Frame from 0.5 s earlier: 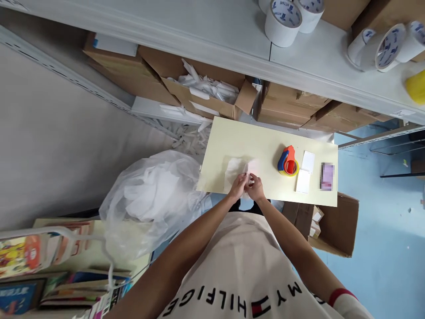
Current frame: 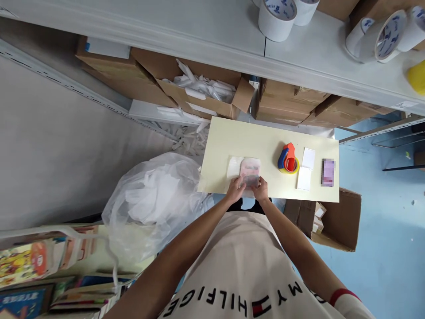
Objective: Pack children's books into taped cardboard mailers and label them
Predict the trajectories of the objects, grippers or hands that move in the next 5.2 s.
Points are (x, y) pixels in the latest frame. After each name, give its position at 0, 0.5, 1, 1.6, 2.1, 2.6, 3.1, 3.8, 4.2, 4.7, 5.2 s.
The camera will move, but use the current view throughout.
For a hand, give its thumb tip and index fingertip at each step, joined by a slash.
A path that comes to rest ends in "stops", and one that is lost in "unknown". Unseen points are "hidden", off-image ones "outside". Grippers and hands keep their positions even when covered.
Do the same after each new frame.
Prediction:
pink book wrapped in white foam sheet: (249, 174) (245, 171) (242, 174) (225, 146) (219, 135) (220, 134) (223, 138) (223, 138) (223, 138) hidden hidden
left hand: (246, 183)/(245, 176) (239, 176)/(242, 183) (236, 184)/(237, 185) (218, 159)/(220, 157) (211, 146)/(214, 145) (214, 154)/(210, 149) (211, 191)/(211, 190) (126, 305)/(135, 289) outside outside outside
right hand: (253, 186)/(257, 177) (241, 187)/(245, 177) (248, 185)/(253, 178) (232, 162)/(233, 155) (225, 151)/(226, 144) (226, 156)/(229, 144) (232, 180)/(235, 169) (126, 293)/(138, 270) outside outside outside

